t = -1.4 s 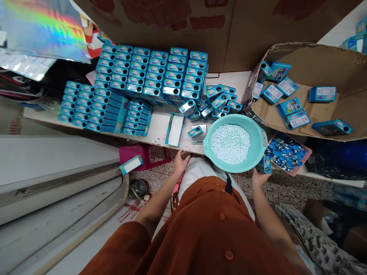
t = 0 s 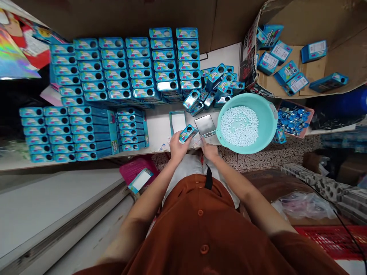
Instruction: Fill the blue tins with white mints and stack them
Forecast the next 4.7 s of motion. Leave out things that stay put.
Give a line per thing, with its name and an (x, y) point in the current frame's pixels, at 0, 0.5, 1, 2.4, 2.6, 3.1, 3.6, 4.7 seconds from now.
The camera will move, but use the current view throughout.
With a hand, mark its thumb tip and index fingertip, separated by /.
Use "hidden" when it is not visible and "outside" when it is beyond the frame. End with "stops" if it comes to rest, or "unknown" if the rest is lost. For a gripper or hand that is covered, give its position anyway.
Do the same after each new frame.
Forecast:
blue mint tin: (187, 134) (185, 136) (183, 138) (200, 125) (201, 124) (202, 123) (203, 125) (236, 132)
left hand: (191, 137)/(185, 132) (188, 141)/(182, 136) (187, 142)/(181, 136) (202, 129)/(198, 123) (203, 128)/(199, 122) (204, 126)/(199, 121) (206, 128)/(201, 121) (233, 138)/(239, 127)
right hand: (202, 147)/(204, 136) (200, 147)/(205, 137) (199, 149)/(203, 138) (245, 156)/(240, 152) (241, 134)/(238, 129) (222, 124)/(222, 125) (223, 124)/(222, 126) (278, 116)/(264, 121)

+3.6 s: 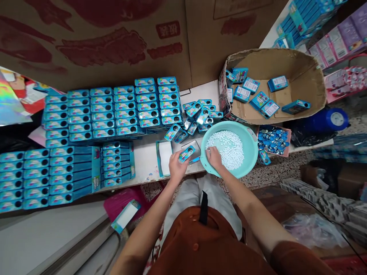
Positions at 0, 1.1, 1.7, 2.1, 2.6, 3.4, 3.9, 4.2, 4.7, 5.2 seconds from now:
blue mint tin: (187, 154) (217, 161) (217, 160) (219, 156) (187, 151) (189, 149) stops
left hand: (189, 157)/(185, 151) (214, 167)/(218, 156) (218, 165)/(218, 156) (221, 163)/(219, 153) (189, 155)/(184, 150) (186, 179)/(173, 172) (182, 181)/(174, 175) (182, 175)/(174, 169) (181, 173)/(175, 168) (181, 174)/(177, 171)
right hand: (209, 149)/(208, 151) (249, 147)/(237, 152) (248, 146)/(246, 154) (248, 150)/(247, 155) (238, 152)/(235, 156) (229, 156)/(229, 154) (227, 158)/(227, 155) (212, 160)/(213, 157) (213, 151)/(215, 159) (215, 141)/(215, 148)

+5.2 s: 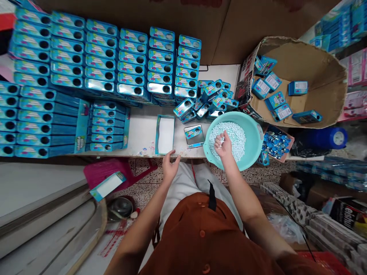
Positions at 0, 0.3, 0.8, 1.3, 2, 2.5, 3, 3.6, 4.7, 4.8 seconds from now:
blue mint tin: (194, 132) (194, 132) (194, 132) (194, 132) (194, 132) (194, 132) (194, 132) (175, 139) (166, 124) (164, 123)
left hand: (179, 156)/(175, 152) (177, 158)/(173, 154) (171, 160)/(169, 156) (171, 159)/(169, 156) (171, 158)/(169, 155) (170, 158)/(168, 155) (186, 141)/(181, 133) (175, 144)/(177, 134) (159, 125)/(172, 120) (157, 125)/(172, 120)
right hand: (224, 130)/(223, 138) (219, 114)/(215, 127) (214, 112)/(207, 124) (214, 112)/(207, 125) (217, 113)/(210, 125) (234, 124)/(227, 134) (243, 144)/(237, 154) (244, 151)/(238, 162) (204, 146)/(203, 157) (209, 147)/(208, 159)

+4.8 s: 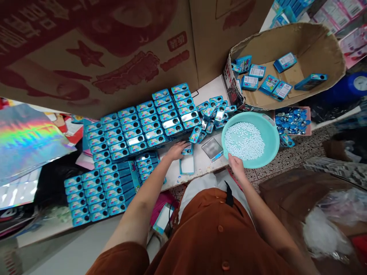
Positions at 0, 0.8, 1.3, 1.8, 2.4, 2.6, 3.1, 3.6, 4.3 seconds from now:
blue mint tin: (195, 134) (195, 134) (200, 138) (213, 148) stops
left hand: (183, 154)/(191, 144) (188, 152)/(186, 140) (202, 142)/(196, 138) (214, 153)/(208, 148) (214, 177)/(205, 172) (213, 184)/(205, 181) (212, 189)/(205, 186) stops
right hand: (230, 154)/(234, 164) (245, 154)/(245, 164) (249, 153)/(247, 156) (255, 158)/(252, 158) (254, 156)/(251, 156) (251, 154)/(249, 154) (245, 150)/(244, 146) (233, 153)/(235, 153) (243, 143)/(240, 146)

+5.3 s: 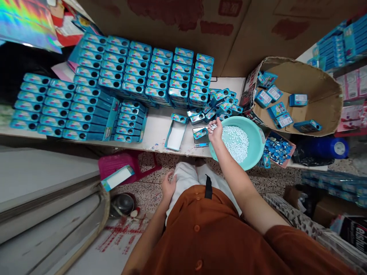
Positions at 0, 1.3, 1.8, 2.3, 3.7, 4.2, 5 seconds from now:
blue mint tin: (201, 134) (201, 134) (201, 134) (201, 134) (201, 134) (200, 134) (177, 134)
left hand: (175, 175)/(173, 173) (175, 177)/(173, 175) (175, 174)/(173, 171) (189, 144)/(187, 138) (195, 127)/(194, 124) (195, 136)/(193, 131) (176, 136)/(177, 130)
right hand: (220, 116)/(215, 124) (216, 117)/(208, 125) (223, 119)/(216, 126) (244, 144)/(235, 148) (244, 150)/(236, 154) (216, 147)/(214, 144) (215, 144)/(212, 142)

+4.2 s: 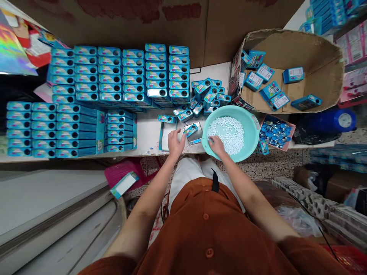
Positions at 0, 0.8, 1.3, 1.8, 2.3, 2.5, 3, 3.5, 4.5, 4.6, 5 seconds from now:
blue mint tin: (190, 131) (166, 135) (161, 142) (153, 139) (151, 141) (149, 144) (189, 138) (206, 137) (168, 127) (168, 127) (168, 123)
left hand: (185, 134)/(182, 130) (165, 138)/(165, 131) (161, 144)/(159, 138) (153, 141)/(153, 134) (153, 143)/(151, 136) (152, 146)/(149, 138) (188, 143)/(191, 133) (209, 140)/(209, 131) (163, 131)/(168, 125) (163, 130)/(168, 125) (168, 127)/(170, 118)
right hand: (210, 141)/(208, 138) (206, 139)/(203, 137) (185, 125)/(186, 123) (197, 127)/(197, 125) (181, 131)/(181, 131) (182, 129)/(181, 132) (215, 143)/(214, 142) (227, 148)/(225, 146) (223, 147)/(222, 145) stops

